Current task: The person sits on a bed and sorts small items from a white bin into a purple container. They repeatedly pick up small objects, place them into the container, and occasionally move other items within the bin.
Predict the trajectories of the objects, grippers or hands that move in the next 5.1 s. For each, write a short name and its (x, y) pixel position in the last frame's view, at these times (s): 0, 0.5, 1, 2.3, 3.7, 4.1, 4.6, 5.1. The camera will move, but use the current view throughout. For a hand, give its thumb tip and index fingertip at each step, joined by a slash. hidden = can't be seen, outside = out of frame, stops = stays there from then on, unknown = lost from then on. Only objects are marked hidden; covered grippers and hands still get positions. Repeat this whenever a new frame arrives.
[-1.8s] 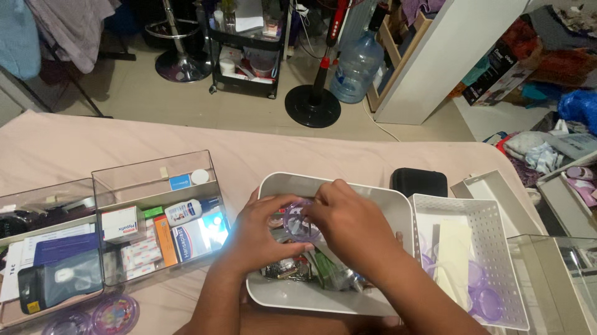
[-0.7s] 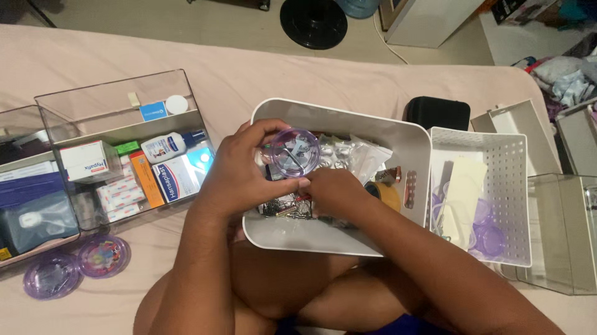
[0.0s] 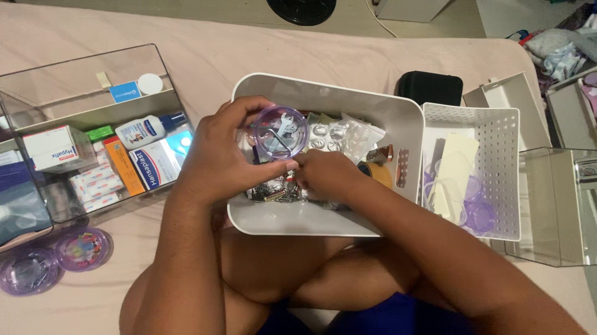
roll of brown tape: (377, 174) (377, 174) (377, 174) (391, 144) (347, 191) (278, 190) stops
clear plastic zip bag: (354, 138) (354, 138) (354, 138) (354, 138) (354, 138) (358, 138) (346, 145) (326, 133)
right hand: (314, 192)/(307, 187) (354, 187)/(325, 174) (321, 182)/(306, 175) (359, 173)/(352, 166) (361, 215)/(364, 177) (353, 139)/(350, 127) (363, 152)/(353, 146) (340, 158)/(329, 157)

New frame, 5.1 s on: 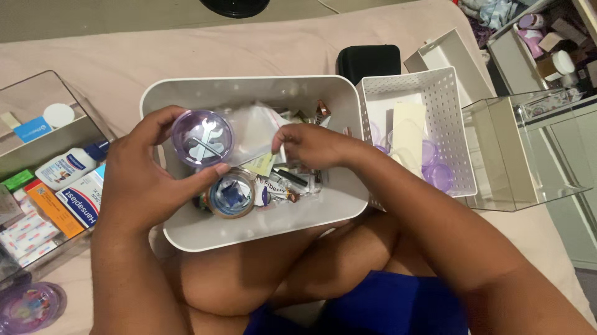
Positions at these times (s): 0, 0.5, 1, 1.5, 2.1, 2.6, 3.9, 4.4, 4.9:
purple round container with small wrenches: (202, 140) (202, 141) (235, 154) (280, 172) (262, 153) (260, 148) (256, 147) (258, 150) (253, 147)
clear plastic zip bag: (254, 133) (274, 140) (274, 140) (274, 140) (274, 140) (274, 140) hidden hidden hidden
left hand: (225, 170)/(190, 117) (225, 172)/(189, 117) (256, 185)/(229, 127) (294, 205)/(273, 146) (279, 178)/(253, 128) (276, 175)/(252, 126) (276, 174)/(248, 125) (277, 178)/(247, 125) (271, 172)/(242, 126)
right hand: (287, 153)/(277, 154) (322, 165)/(314, 161) (312, 176)/(305, 169) (297, 174)/(303, 166) (301, 154)/(302, 154) (312, 139)/(304, 141) (270, 196)/(268, 154) (247, 176)/(233, 145) (339, 152)/(322, 140)

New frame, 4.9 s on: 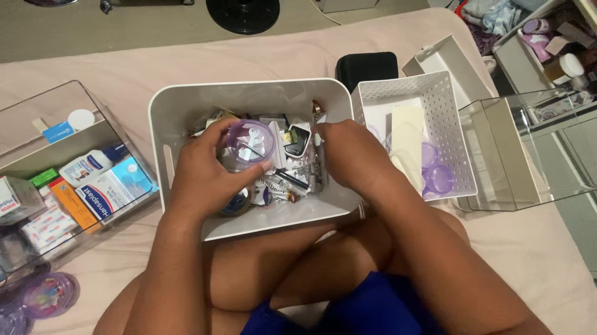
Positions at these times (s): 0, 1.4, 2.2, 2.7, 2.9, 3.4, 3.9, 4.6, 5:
purple round container with small wrenches: (250, 142) (254, 143) (256, 144) (257, 144) (254, 144) (245, 139) (243, 141) (228, 165) (253, 176)
white Flimty sachet: (269, 194) (269, 194) (269, 192) (268, 193) (267, 194) (279, 179) (291, 164) (287, 160) (287, 160)
left hand: (267, 165)/(241, 123) (269, 171)/(247, 124) (270, 174)/(248, 122) (269, 172)/(246, 122) (269, 172)/(246, 120) (263, 167)/(238, 119) (262, 169)/(237, 115) (248, 191)/(222, 143) (268, 200)/(243, 153)
right hand: (334, 149)/(319, 138) (302, 193)/(302, 184) (300, 196)/(307, 187) (313, 164)/(310, 160) (309, 162)/(304, 163) (257, 212)/(264, 195) (299, 174)/(294, 159) (301, 217)/(298, 207) (405, 127)/(407, 115)

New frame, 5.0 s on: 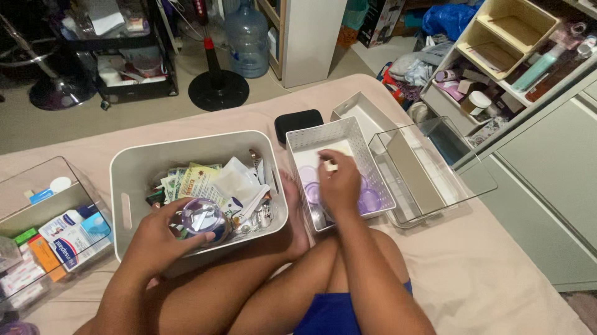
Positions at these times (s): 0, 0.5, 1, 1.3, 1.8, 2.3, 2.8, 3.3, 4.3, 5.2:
purple round container with small wrenches: (200, 220) (177, 205) (181, 210) (107, 227) outside (38, 320) (29, 307) (15, 308) (29, 309) (50, 311)
translucent purple lid: hidden hidden (306, 146) (240, 196) (202, 246) (165, 300) (19, 300) (17, 301) (29, 307) (50, 309)
left hand: (213, 239)/(191, 202) (194, 222)/(169, 188) (196, 226)/(166, 188) (132, 239)/(87, 207) outside (66, 319)/(20, 312) (70, 313)/outside (64, 305)/outside outside outside
right hand: (320, 163)/(320, 154) (305, 171)/(308, 162) (298, 146)/(301, 147) (239, 206)/(234, 196) (207, 254)/(195, 247) (172, 300)/(155, 295) (69, 299)/(18, 285) (30, 312)/(3, 295) (27, 300)/(28, 284) (67, 302)/(71, 286)

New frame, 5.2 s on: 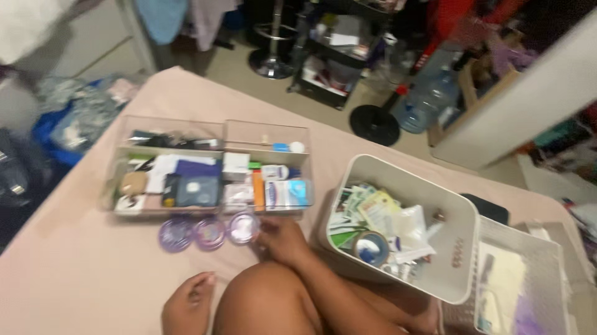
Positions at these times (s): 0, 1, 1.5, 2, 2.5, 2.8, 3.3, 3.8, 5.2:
purple round container: outside outside outside outside outside outside (585, 329) (469, 263) (421, 230)
roll of brown tape: (370, 248) (381, 257) (375, 228) (381, 227) (368, 219) (365, 224) (392, 232) stops
left hand: (211, 280)/(209, 274) (381, 256)/(383, 251) (363, 228)/(370, 218) (367, 221)/(378, 211) (357, 230)/(361, 209) (355, 230)/(356, 213) (463, 263)/(466, 276) (414, 222)/(438, 229) (389, 199)/(406, 202)
right hand: (257, 233)/(259, 221) (483, 240)/(478, 230) (500, 242)/(494, 232) (566, 261)/(567, 251) outside/(542, 310) (549, 334)/(542, 328) (550, 307)/(548, 295) (439, 272)/(453, 236) (390, 324)/(393, 300)

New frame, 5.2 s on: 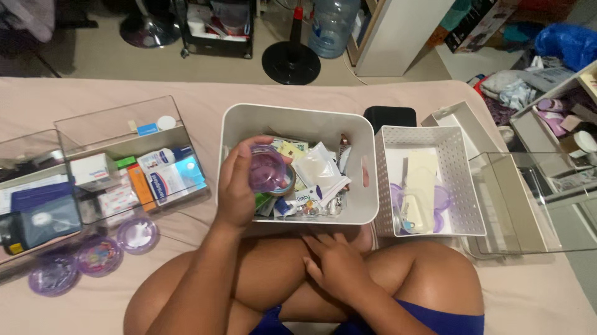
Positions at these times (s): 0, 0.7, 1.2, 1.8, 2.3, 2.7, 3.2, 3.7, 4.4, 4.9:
purple round container: (266, 169) (279, 173) (294, 175) (288, 168) (283, 170) (293, 176) (287, 173) (282, 166) (277, 168) (283, 170)
clear plastic zip bag: (316, 166) (298, 149) (287, 141) stops
white Flimty sachet: (301, 198) (303, 182) (303, 190) (303, 199) stops
left hand: (240, 146)/(270, 141) (250, 152)/(289, 160) (268, 151)/(304, 166) (262, 144)/(294, 154) (257, 144)/(289, 153) (270, 149)/(304, 165) (257, 146)/(297, 161) (251, 141)/(291, 153) (246, 142)/(286, 153) (254, 142)/(294, 158)
right hand: (306, 260)/(307, 237) (330, 191)/(321, 190) (329, 186)/(330, 186) (329, 193)/(325, 188) (328, 183)/(335, 179) (328, 163)/(328, 165) (327, 156)/(328, 155) (333, 210)/(332, 193) (331, 208)/(329, 197) (342, 164)/(344, 162)

